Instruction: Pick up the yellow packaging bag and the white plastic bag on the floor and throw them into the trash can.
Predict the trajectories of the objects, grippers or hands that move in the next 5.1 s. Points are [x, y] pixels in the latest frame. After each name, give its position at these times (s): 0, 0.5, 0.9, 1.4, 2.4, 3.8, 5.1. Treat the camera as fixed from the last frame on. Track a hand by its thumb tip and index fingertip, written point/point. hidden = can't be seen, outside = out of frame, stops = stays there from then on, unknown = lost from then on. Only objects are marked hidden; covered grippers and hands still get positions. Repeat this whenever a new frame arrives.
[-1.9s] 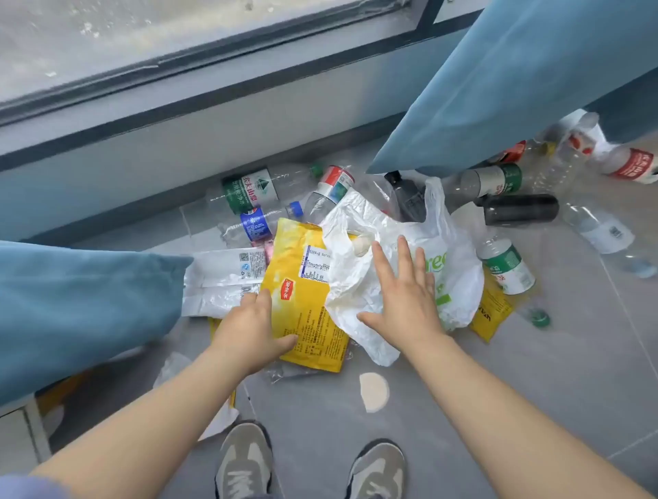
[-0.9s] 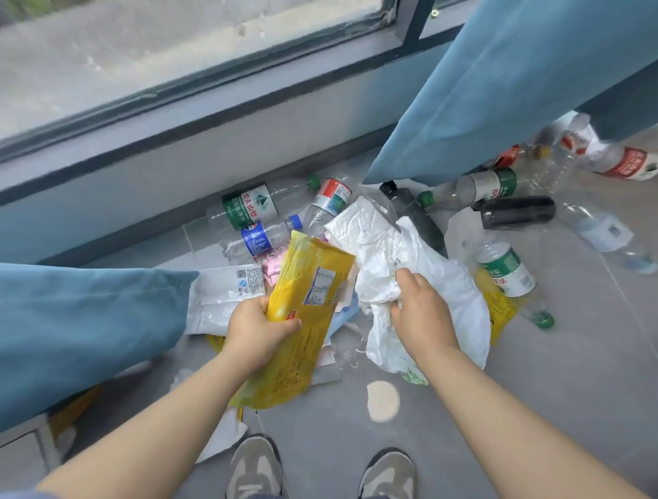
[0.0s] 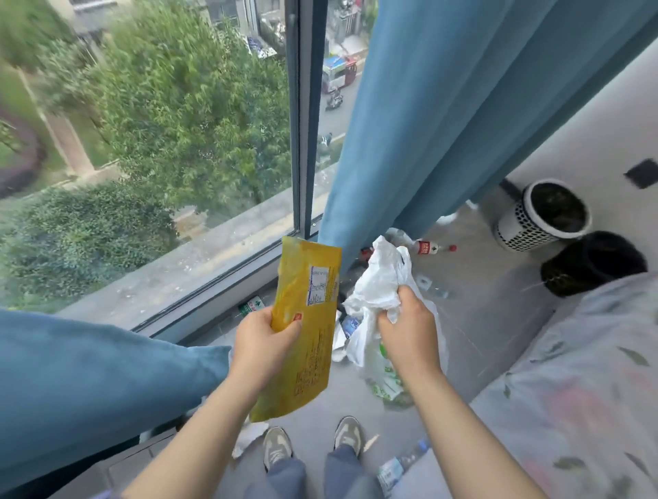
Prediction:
large yellow packaging bag: [301, 329] [487, 258] outside outside outside outside [630, 218]
white plastic bag with green print: [386, 319] [637, 299] outside outside outside outside outside
left hand: [298, 316]/[297, 332] [490, 234]/[469, 262] outside outside outside outside [625, 218]/[622, 218]
right hand: [384, 311]/[384, 299] [620, 269]/outside outside outside outside outside [646, 246]/[651, 249]

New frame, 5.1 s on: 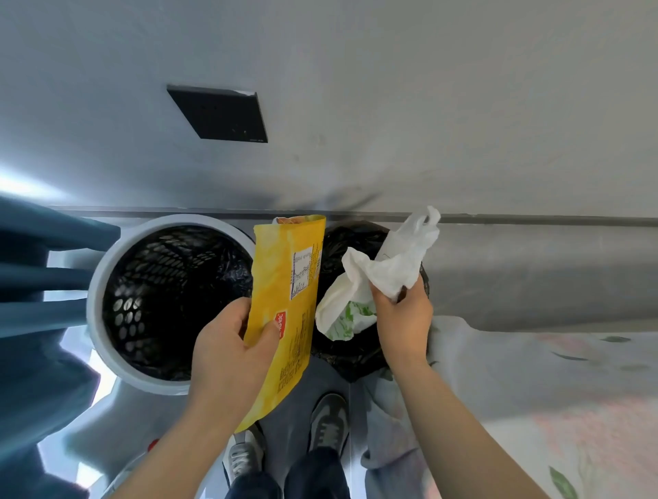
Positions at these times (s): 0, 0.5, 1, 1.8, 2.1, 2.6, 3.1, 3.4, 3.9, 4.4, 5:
large yellow packaging bag: [283, 314] [278, 318] [275, 304] [319, 261] [350, 272] [366, 276] [348, 299] [347, 297] [345, 299] [327, 301] [327, 301]
white plastic bag with green print: [375, 278] [359, 282] [356, 286] [349, 265] stops
left hand: [275, 318]/[267, 330] [275, 313]/[272, 318] [270, 298]/[267, 302] [319, 276]/[319, 271] [345, 290]/[347, 283] [348, 288]/[352, 281] [314, 309]/[304, 284] [307, 314]/[296, 287] [309, 312]/[299, 285] [304, 331]/[299, 296] unknown
right hand: [375, 277]/[390, 265] [337, 310]/[360, 285] [349, 306]/[360, 314] [380, 318]/[381, 295] [396, 303]/[411, 269] [412, 254]/[407, 241] [389, 287]/[378, 290] [388, 299]/[381, 298] [373, 302]/[377, 287] [397, 321]/[398, 302] unknown

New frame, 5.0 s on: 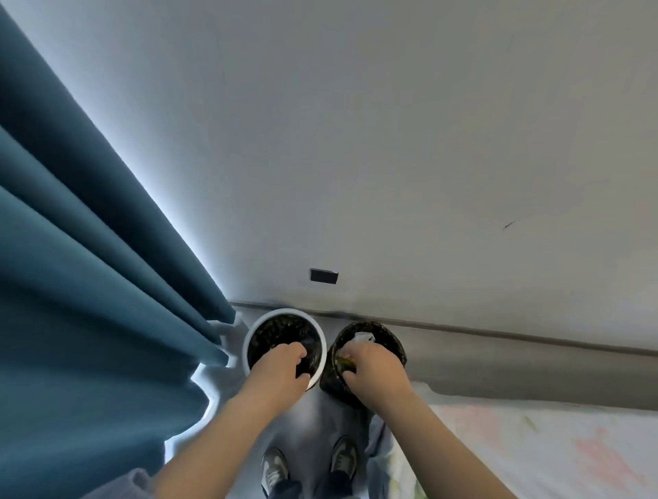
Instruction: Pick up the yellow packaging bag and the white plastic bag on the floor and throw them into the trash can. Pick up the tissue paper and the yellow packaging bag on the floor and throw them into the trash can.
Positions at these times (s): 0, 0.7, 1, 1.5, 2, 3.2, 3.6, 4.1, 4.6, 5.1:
left hand: [308, 365]/[307, 343] [105, 479]/[95, 463] outside unknown
right hand: [350, 364]/[341, 350] [183, 402]/[158, 396] outside outside unknown

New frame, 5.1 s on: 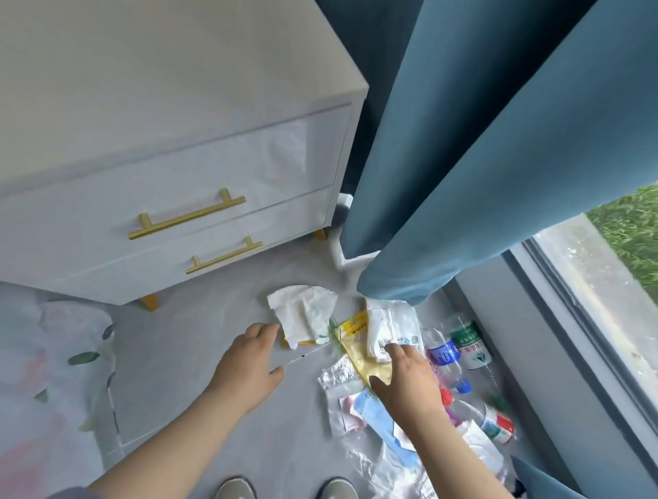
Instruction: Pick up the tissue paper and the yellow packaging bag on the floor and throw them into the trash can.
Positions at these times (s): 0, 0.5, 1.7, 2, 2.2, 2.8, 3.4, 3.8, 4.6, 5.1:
white tissue bunched with wrappers: [303, 313] [308, 313] [307, 319] [306, 320] [307, 321] [322, 342] [335, 347] [341, 354] [300, 319] [244, 286]
narrow yellow pouch with white packet: [365, 350] [360, 345] [362, 338] [368, 344] [363, 354] [385, 358] [377, 363] [377, 362] [363, 339] [376, 323]
left hand: [285, 360]/[276, 321] [312, 338]/[311, 292] [300, 330]/[294, 335] [300, 332]/[292, 339] [301, 334]/[292, 340] [322, 360]/[318, 364] [346, 368]/[338, 364] [349, 379]/[344, 372] [305, 345]/[303, 337] [255, 329]/[239, 328]
right hand: [370, 371]/[384, 343] [352, 346]/[373, 318] [358, 353]/[368, 323] [370, 350]/[367, 327] [367, 358]/[358, 344] [389, 367]/[379, 357] [383, 375]/[372, 350] [384, 375]/[372, 350] [370, 341]/[356, 332] [400, 294]/[386, 316]

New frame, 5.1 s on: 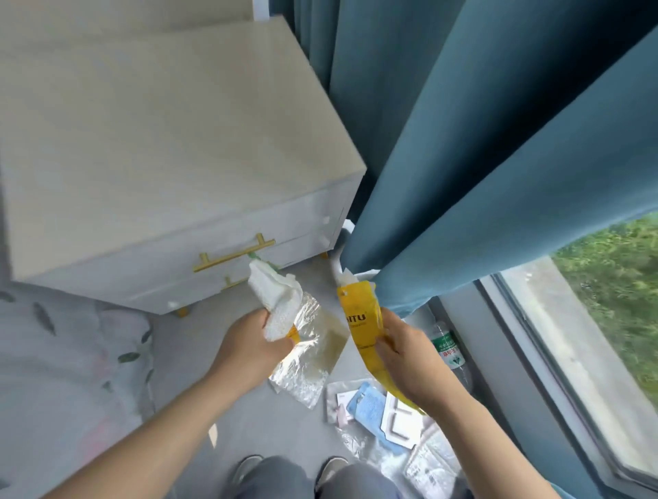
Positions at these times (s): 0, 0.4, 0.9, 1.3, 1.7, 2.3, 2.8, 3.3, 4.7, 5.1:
white tissue bunched with wrappers: [282, 309] [264, 304] hidden hidden hidden hidden hidden hidden hidden hidden

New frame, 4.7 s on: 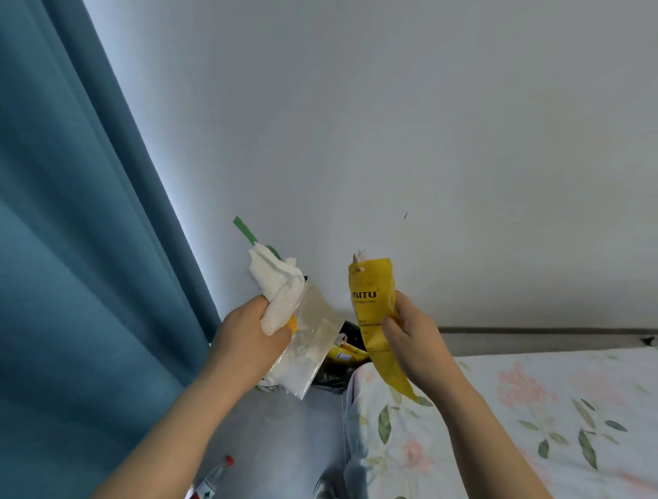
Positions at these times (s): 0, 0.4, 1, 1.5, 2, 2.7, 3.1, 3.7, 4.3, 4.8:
white tissue bunched with wrappers: [280, 295] [285, 262] [287, 262] [303, 292] [308, 317] [307, 329] [310, 326] [340, 335] [336, 342] [335, 332]
narrow yellow pouch with white packet: [375, 321] [370, 280] [352, 281] [357, 297] [347, 316] [339, 346] [340, 347] [342, 354] [344, 360] [344, 360]
left hand: [288, 321]/[285, 323] [290, 281]/[287, 284] [287, 273]/[285, 273] [303, 299]/[302, 300] [308, 325]/[307, 325] [307, 337]/[306, 336] [310, 334]/[308, 335] [345, 339]/[341, 338] [337, 344]/[328, 334] [334, 322]/[332, 322]
right hand: [389, 317]/[369, 313] [380, 275]/[370, 277] [360, 277]/[355, 280] [367, 296]/[362, 299] [357, 317]/[355, 317] [351, 343]/[347, 345] [349, 347]/[349, 344] [363, 344]/[362, 341] [360, 343]/[360, 340] [355, 322]/[354, 318]

